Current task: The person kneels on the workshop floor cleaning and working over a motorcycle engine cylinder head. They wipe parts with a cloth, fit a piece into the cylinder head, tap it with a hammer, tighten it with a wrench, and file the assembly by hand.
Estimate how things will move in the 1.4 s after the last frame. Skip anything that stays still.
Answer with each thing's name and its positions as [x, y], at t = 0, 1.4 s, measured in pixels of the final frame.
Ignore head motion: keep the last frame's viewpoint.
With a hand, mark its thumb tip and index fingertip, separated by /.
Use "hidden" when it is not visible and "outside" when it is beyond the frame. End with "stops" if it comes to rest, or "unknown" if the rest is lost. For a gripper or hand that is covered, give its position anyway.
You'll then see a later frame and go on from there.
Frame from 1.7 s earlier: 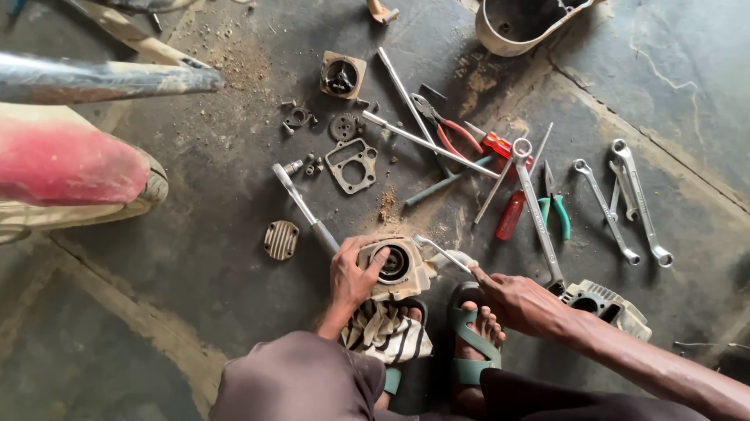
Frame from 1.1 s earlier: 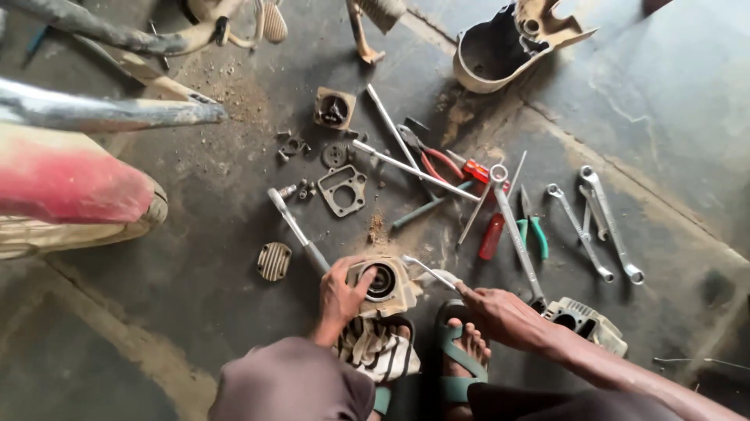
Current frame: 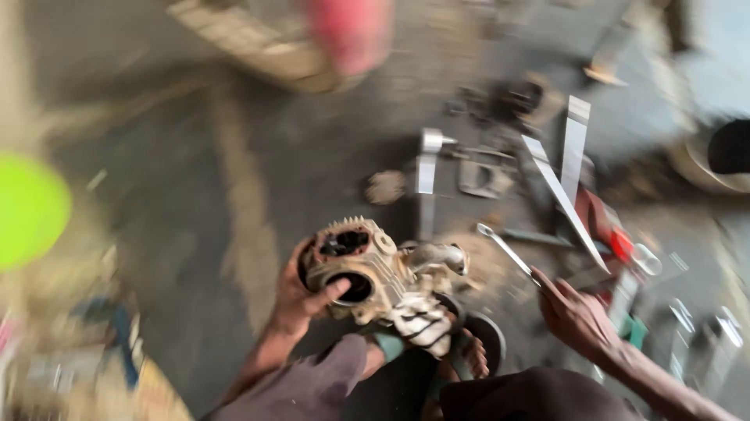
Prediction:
engine cylinder head: [355, 269] [214, 332]
striped cleaning cloth: [420, 322] [317, 323]
left hand: [340, 288]/[324, 242] [202, 351]/[198, 317]
right hand: [545, 306]/[537, 273] [343, 320]/[329, 306]

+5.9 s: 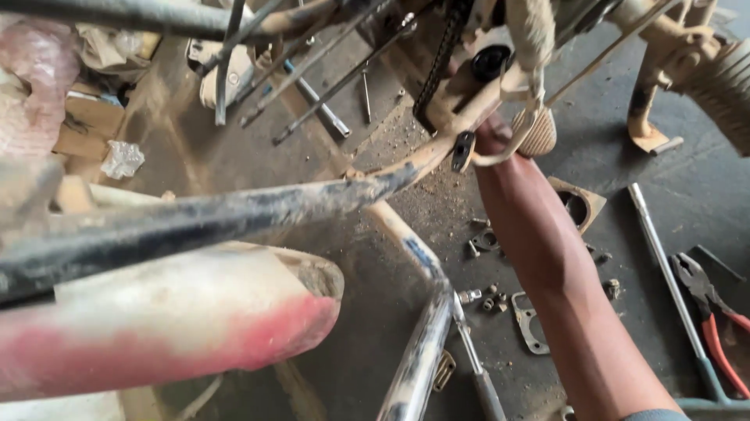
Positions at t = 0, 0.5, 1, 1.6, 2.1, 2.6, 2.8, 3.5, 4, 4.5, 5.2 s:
red-headed hammer with metal handle: hidden hidden [416, 142] [416, 142] [424, 135] [375, 358] outside outside outside outside outside
silver T-handle socket wrench: hidden hidden [471, 173] [591, 216] [601, 266] stops
right hand: [435, 156]/[440, 153] [445, 141]/[454, 139] [492, 176]/[479, 158] [632, 285]/[617, 247] [440, 162]/[434, 133] [421, 323]/[419, 301] outside outside outside outside outside

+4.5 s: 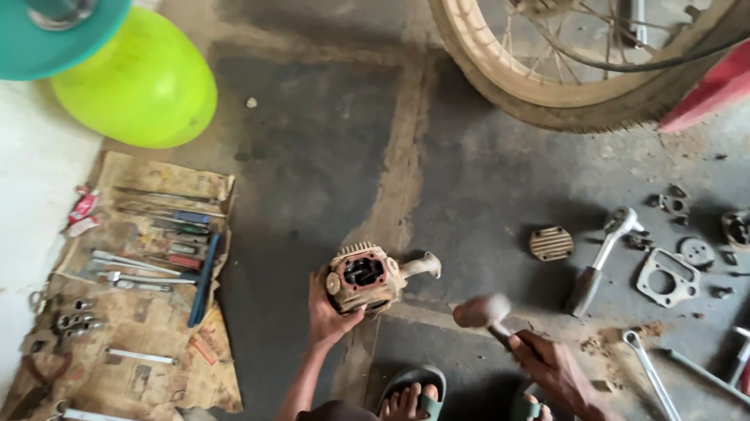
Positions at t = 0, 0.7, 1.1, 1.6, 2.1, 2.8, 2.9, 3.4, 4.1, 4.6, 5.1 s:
engine cylinder head: [363, 278] [391, 292] [385, 299] [393, 307] [382, 304] [394, 305] [404, 299] [401, 287] [399, 269] [396, 258] [411, 264]
red-headed hammer with metal handle: [502, 331] [616, 325] [555, 340] [538, 328] [575, 321] [579, 326] [499, 331] [550, 336] [528, 339] [528, 351] [528, 353]
left hand: [363, 306]/[334, 268] [391, 326]/[363, 269] [385, 323]/[362, 271] [392, 331]/[368, 280] [382, 330]/[356, 272] [396, 331]/[370, 275] [399, 332]/[373, 274] [395, 306]/[383, 250] [375, 284]/[392, 228] [380, 253]/[376, 213] [382, 256]/[392, 226]
right hand: [509, 346]/[512, 352] [580, 333]/[560, 339] [540, 346]/[525, 358] [529, 345]/[519, 347] [554, 336]/[538, 343] [554, 340]/[539, 347] [504, 345]/[499, 360] [547, 345]/[530, 360] [527, 350]/[516, 369] [528, 362]/[518, 381] [523, 366]/[515, 386]

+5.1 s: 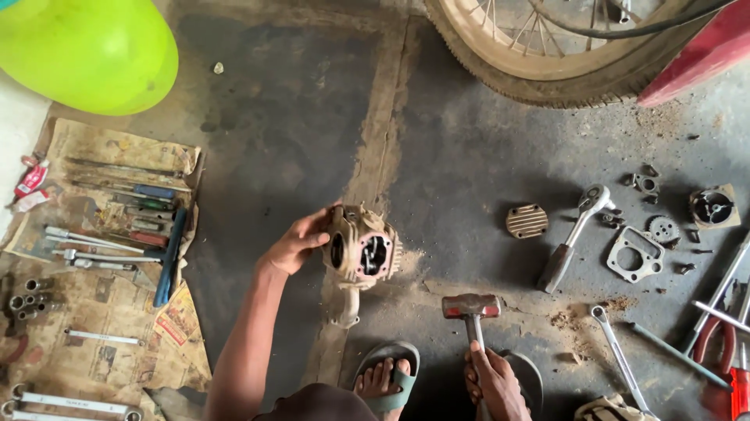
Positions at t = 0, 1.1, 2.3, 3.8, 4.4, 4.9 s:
engine cylinder head: [361, 247] [385, 262] [397, 276] [408, 293] stops
red-headed hammer with metal handle: [475, 332] [484, 318] [519, 324] [488, 314] [488, 320] [525, 320]
left hand: [327, 239]/[343, 208] [397, 293]/[374, 203] [404, 305]/[382, 217] [412, 325]/[397, 236] [412, 321]/[392, 236] [418, 323]/[393, 238]
right hand: [474, 343]/[466, 363] [465, 343]/[464, 344] [500, 353]/[501, 341] [488, 350]/[487, 340] [486, 348]/[494, 344] [499, 344]/[502, 332]

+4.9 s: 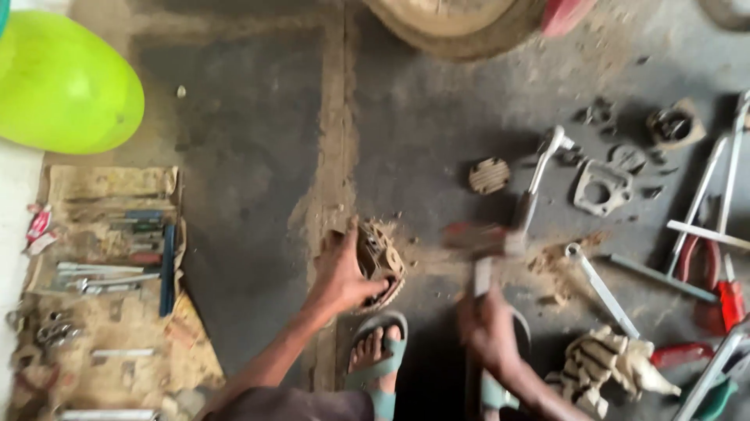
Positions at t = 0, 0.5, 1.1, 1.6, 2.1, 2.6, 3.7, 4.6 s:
engine cylinder head: [374, 264] [381, 262] [377, 264] [377, 265] [392, 266] [394, 265] [397, 264] [404, 271]
small silver ring wrench: [602, 292] [602, 292] [602, 292] [602, 292] [602, 292] [602, 292] [602, 292] [487, 291]
red-headed hammer with metal handle: [483, 271] [461, 276] [502, 275] [470, 280] [496, 268] [496, 265] [512, 285] [512, 285]
left hand: [387, 291]/[354, 216] [390, 289]/[353, 212] [389, 286]/[349, 211] [387, 287]/[356, 210] [397, 292]/[365, 214] [400, 291]/[373, 216] [410, 280]/[384, 219] [429, 282]/[391, 231]
right hand: [465, 299]/[467, 287] [458, 311]/[458, 300] [483, 301]/[480, 298] [459, 312]/[462, 292] [492, 294]/[500, 292] [493, 278]/[504, 295] outside [497, 307]/[489, 323]

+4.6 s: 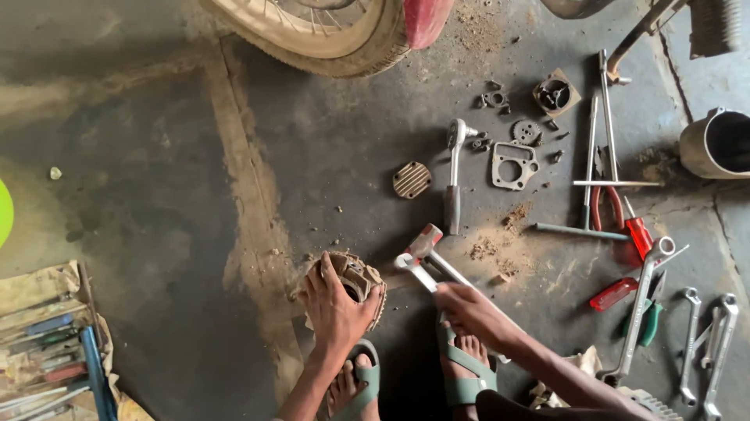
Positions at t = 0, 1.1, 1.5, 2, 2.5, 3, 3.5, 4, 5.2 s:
engine cylinder head: [349, 287] [365, 285] [368, 282] [366, 284] [345, 283] [347, 280] [338, 287] [336, 292] [334, 308]
small silver ring wrench: [429, 282] [408, 288] [413, 290] [403, 278] [367, 261] [368, 260] [367, 267] [363, 261] [383, 279]
red-headed hammer with metal handle: [448, 268] [448, 268] [448, 268] [448, 268] [448, 268] [448, 268] [448, 268] [448, 268] [453, 301]
left hand: [376, 288]/[324, 253] [390, 289]/[343, 254] [390, 290]/[347, 251] [393, 293]/[349, 255] [365, 293]/[335, 258] [367, 294]/[341, 264] [367, 280]/[338, 267] [341, 262]/[338, 260] [333, 258]/[327, 254]
right hand: [442, 288]/[440, 305] [421, 312]/[421, 281] [422, 313]/[427, 308] [412, 302]/[400, 265] [390, 284]/[367, 254] [395, 289]/[374, 254] [398, 291]/[371, 254] [391, 265]/[370, 251] [457, 305]/[458, 297]

